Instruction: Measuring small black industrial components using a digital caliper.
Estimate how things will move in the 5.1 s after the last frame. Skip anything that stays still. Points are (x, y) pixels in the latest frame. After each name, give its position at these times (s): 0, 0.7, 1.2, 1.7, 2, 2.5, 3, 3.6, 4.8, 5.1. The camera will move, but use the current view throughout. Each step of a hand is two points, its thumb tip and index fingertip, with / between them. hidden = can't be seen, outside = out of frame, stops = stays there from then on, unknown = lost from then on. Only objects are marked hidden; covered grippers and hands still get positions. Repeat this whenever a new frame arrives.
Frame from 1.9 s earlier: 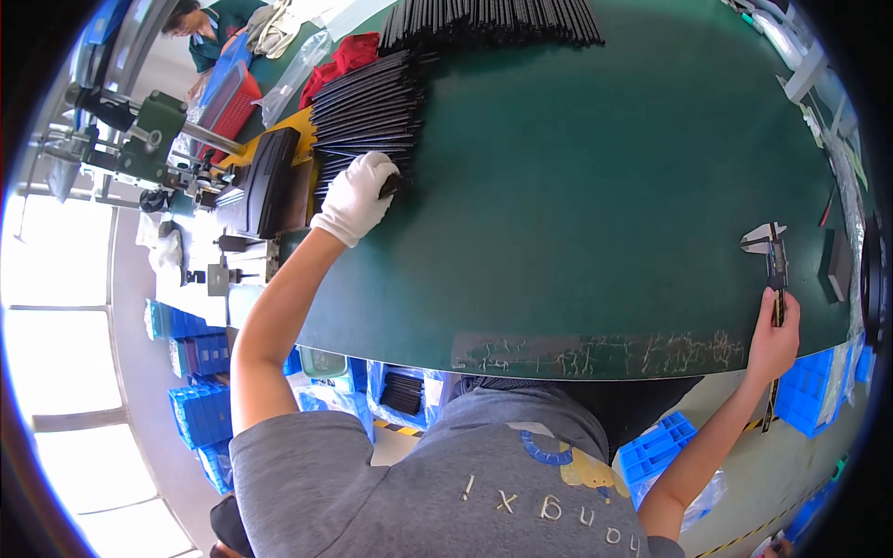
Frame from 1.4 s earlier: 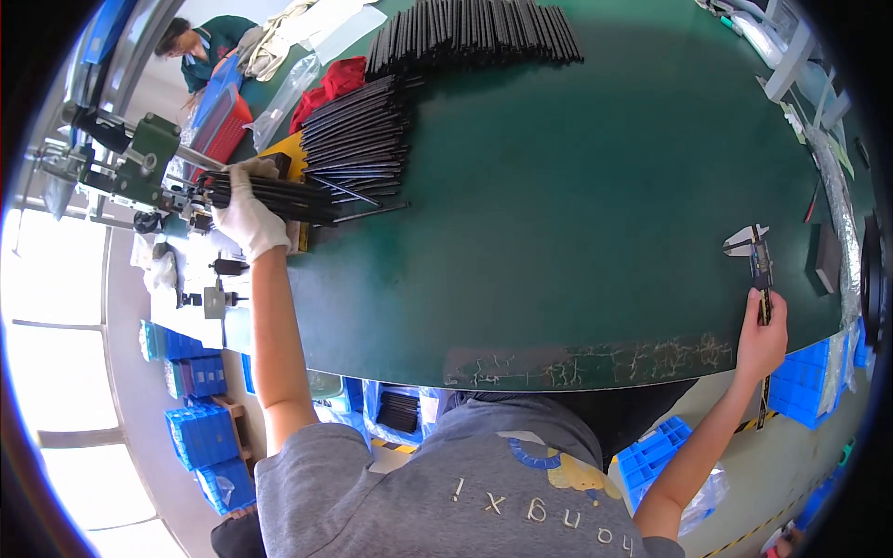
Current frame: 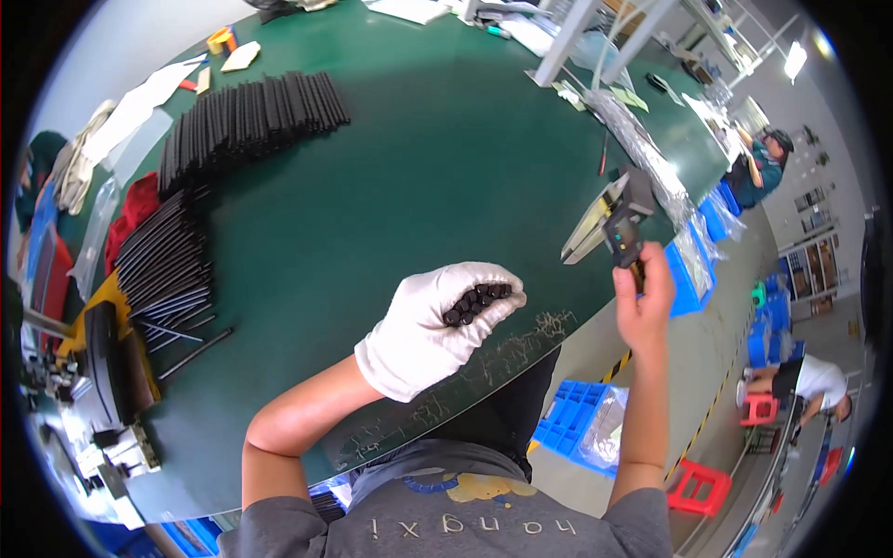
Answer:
digital caliper: (625, 232) (569, 253) (559, 236) (555, 237) (548, 239) (552, 236) (544, 239) (557, 246) stops
bundle of black rods: (474, 303) (426, 294) (444, 306) (446, 309) (440, 309) (446, 306) (439, 309) (444, 309) (444, 315) (446, 317)
left hand: (505, 309)/(509, 287) (467, 296)/(472, 277) (484, 309)/(490, 283) (489, 314)/(494, 289) (484, 314)/(490, 290) (484, 309)/(495, 290) (488, 308)/(494, 289) (489, 306)/(494, 286) stops
right hand: (613, 263)/(627, 248) (589, 287)/(623, 252) (580, 279)/(597, 251) (574, 281)/(600, 255) (569, 285)/(594, 257) (573, 283)/(597, 250) (565, 285)/(595, 256) (575, 295)/(596, 264) (573, 302)/(599, 270) (569, 297)/(603, 274)

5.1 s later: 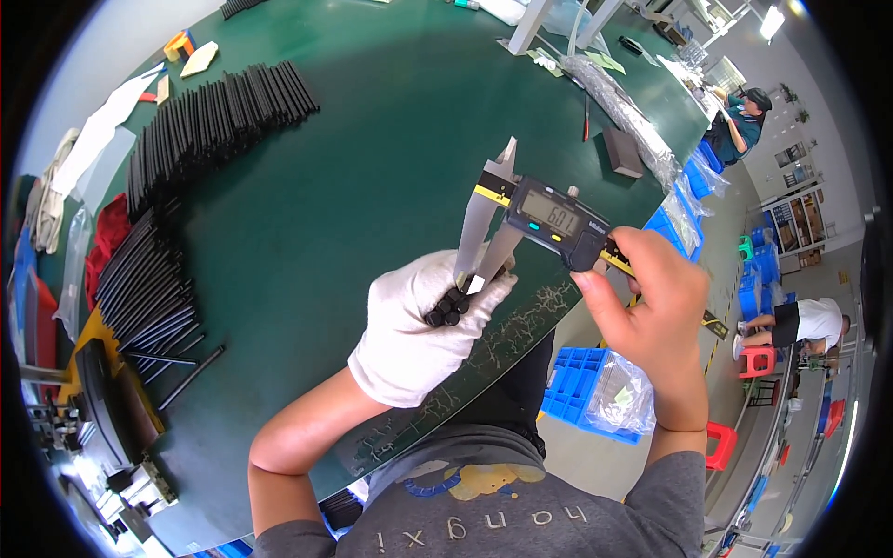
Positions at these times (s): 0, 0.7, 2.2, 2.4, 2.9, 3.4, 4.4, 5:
bundle of black rods: (449, 306) (457, 297) (459, 290) (448, 285) (446, 295) (448, 289) (481, 298) (485, 302)
left hand: (501, 288)/(499, 268) (498, 286)/(501, 264) (504, 298)/(513, 276) (486, 279)/(490, 255) (477, 285)/(487, 259) (475, 287)/(484, 246) (515, 317)/(525, 292) (518, 325)/(529, 298)
right hand: (577, 272)/(610, 246) (578, 264)/(605, 228) (580, 261)/(603, 218) (577, 276)/(600, 239) (566, 280)/(601, 257) (568, 283)/(593, 248) (579, 247)/(605, 208) (569, 248)/(613, 207)

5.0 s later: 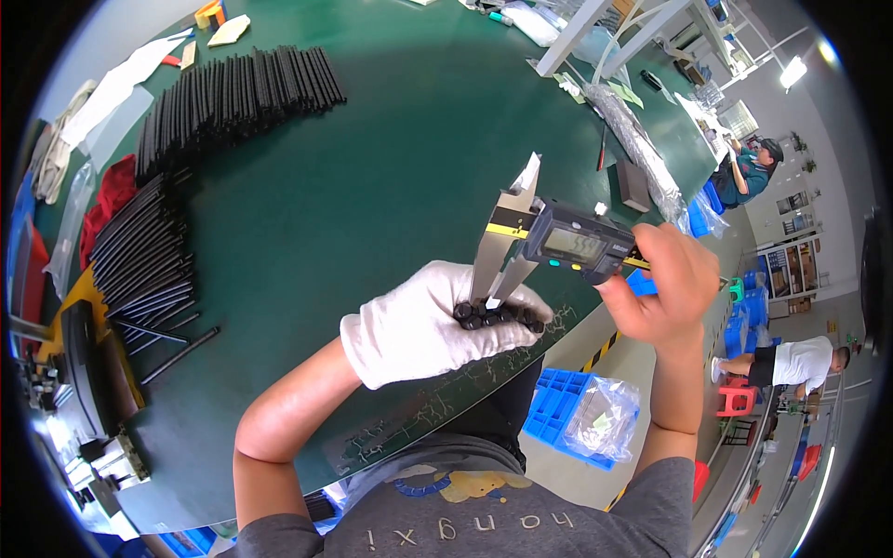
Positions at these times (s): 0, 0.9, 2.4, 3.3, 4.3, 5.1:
digital caliper: (575, 244) (564, 238) (546, 289) (470, 231) (615, 273) (603, 279)
bundle of black rods: (495, 315) (498, 315) (410, 243) hidden (511, 312) (502, 323)
left hand: (526, 341)/(538, 316) (527, 344)/(538, 318) (399, 186)/(399, 190) (409, 328)/(413, 317) (547, 325)/(546, 306) (541, 335)/(546, 316)
right hand: (583, 273)/(629, 238) (586, 272)/(624, 236) (507, 337)/(536, 294) (479, 282)/(488, 267) (617, 321)/(643, 295) (609, 326)/(637, 310)

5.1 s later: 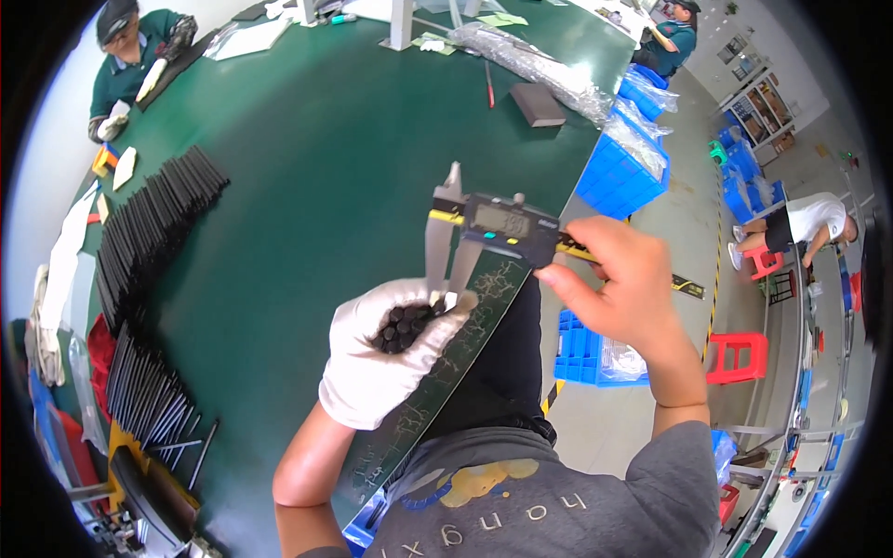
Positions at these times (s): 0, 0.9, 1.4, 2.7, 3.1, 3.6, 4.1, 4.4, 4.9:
digital caliper: (507, 229) (516, 218) (503, 231) (482, 234) (496, 212) (489, 219) (501, 224) (494, 232) (504, 214)
bundle of black rods: (406, 326) (413, 326) (413, 331) (415, 342) (428, 323) (429, 326) (424, 320) (424, 325) (426, 309)
left hand: (457, 319)/(450, 299) (464, 327)/(463, 300) (466, 336)/(470, 304) (464, 360)/(483, 324) (466, 335)/(484, 302) (467, 337)/(484, 300) (468, 327)/(484, 290) (464, 332)/(481, 293) (470, 301)/(475, 270)
right hand: (537, 275)/(565, 243) (547, 264)/(564, 226) (537, 273)/(561, 239) (525, 255)/(547, 209) (530, 251)/(547, 205) (525, 259)/(552, 217) (538, 264)/(557, 222) (531, 270)/(560, 231) (541, 259)/(563, 220)

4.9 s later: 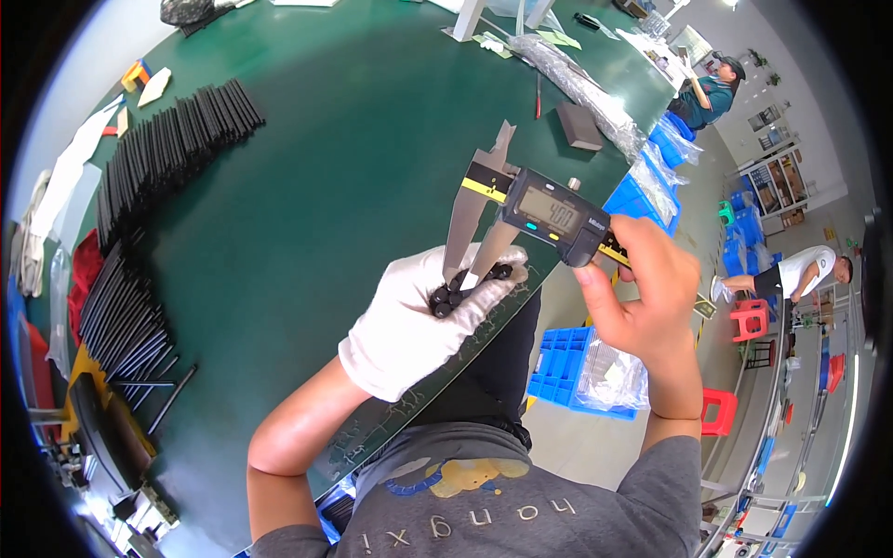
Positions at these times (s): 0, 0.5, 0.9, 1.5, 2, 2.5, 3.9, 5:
digital caliper: (553, 216) (542, 221) (559, 222) (551, 245) (530, 244) (558, 240) (543, 237) (546, 245)
bundle of black rods: (458, 290) (457, 292) (450, 292) (443, 293) (426, 297) (445, 293) (456, 303) (456, 304)
left hand: (502, 291)/(513, 262) (502, 291)/(513, 260) (491, 283)/(504, 252) (483, 282)/(473, 239) (473, 275)/(464, 233) (480, 283)/(479, 240) (499, 276)/(502, 259) (489, 305)/(499, 273)
right hand: (576, 266)/(605, 234) (566, 270)/(607, 243) (573, 282)/(602, 249) (560, 301)/(597, 281) (549, 303)/(586, 281) (575, 292)/(603, 267) stops

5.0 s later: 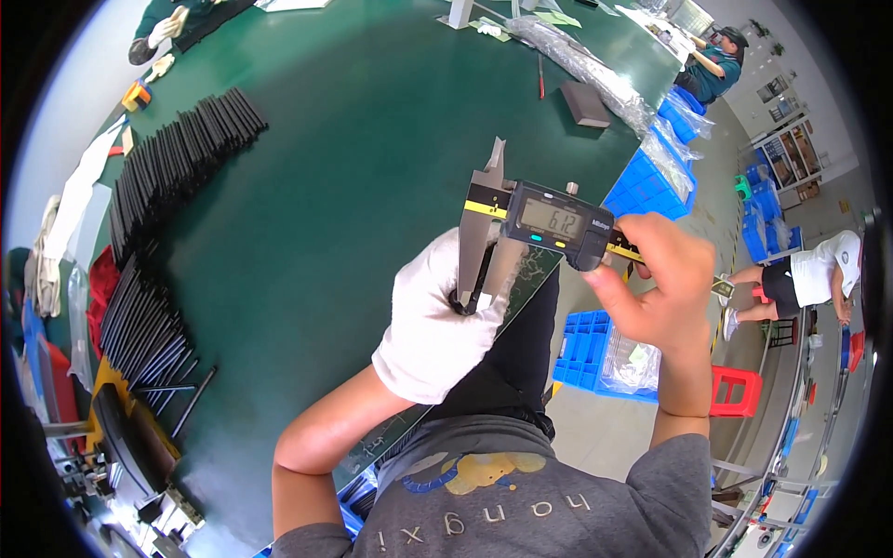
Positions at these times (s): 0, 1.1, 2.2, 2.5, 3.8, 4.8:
digital caliper: (554, 225) (535, 178) (538, 210) (533, 205) (535, 167) (525, 158)
bundle of black rods: (469, 290) (379, 240) (183, 161) (182, 170) (155, 177) (155, 177)
left hand: (500, 289)/(507, 256) (381, 180)/(379, 196) (189, 117)/(180, 125) (185, 115)/(172, 127) (188, 382)/(178, 350) (193, 376)/(189, 354)
right hand: (581, 270)/(614, 237) (547, 203)/(558, 191) (548, 235)/(562, 216) (541, 229)/(555, 213) (547, 195)/(560, 185) (537, 183)/(550, 174)

